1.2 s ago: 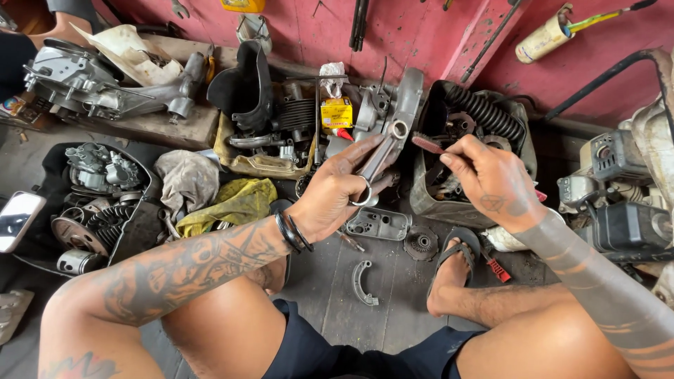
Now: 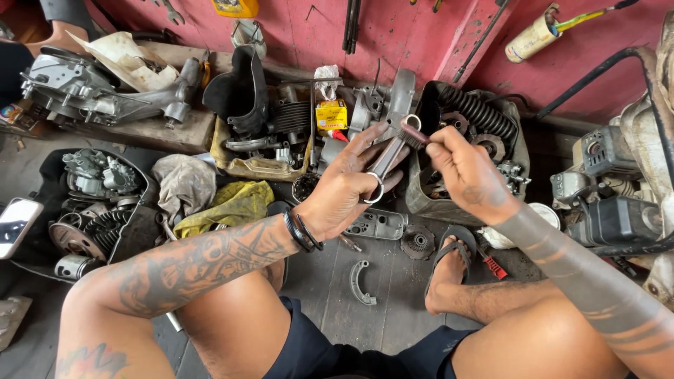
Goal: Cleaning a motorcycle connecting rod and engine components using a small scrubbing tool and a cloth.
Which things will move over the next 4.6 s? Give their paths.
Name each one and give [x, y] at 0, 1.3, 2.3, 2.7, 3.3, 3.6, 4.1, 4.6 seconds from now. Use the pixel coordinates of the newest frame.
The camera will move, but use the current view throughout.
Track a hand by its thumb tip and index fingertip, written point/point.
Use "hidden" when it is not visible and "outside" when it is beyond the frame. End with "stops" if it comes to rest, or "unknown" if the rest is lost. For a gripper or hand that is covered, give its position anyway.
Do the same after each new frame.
steel connecting rod: [390, 157] [358, 145] [388, 242] [402, 284] [378, 288] [345, 220] [357, 165] [368, 156]
small reddish-brown scrubbing tool: [415, 134] [429, 141] [383, 244] [388, 293] [397, 286] [382, 235] [358, 185] [370, 181]
left hand: [373, 195]/[387, 126] [349, 185]/[340, 106] [361, 303]/[369, 216] [382, 333]/[382, 254] [363, 327]/[365, 251] [337, 267]/[334, 191] [344, 183]/[353, 143] [358, 158]/[364, 138]
right hand: [429, 157]/[421, 156] [449, 155]/[452, 153] [403, 268]/[396, 258] [408, 317]/[408, 310] [412, 308]/[408, 297] [398, 253]/[394, 251] [371, 185]/[371, 184] [380, 180]/[387, 176]

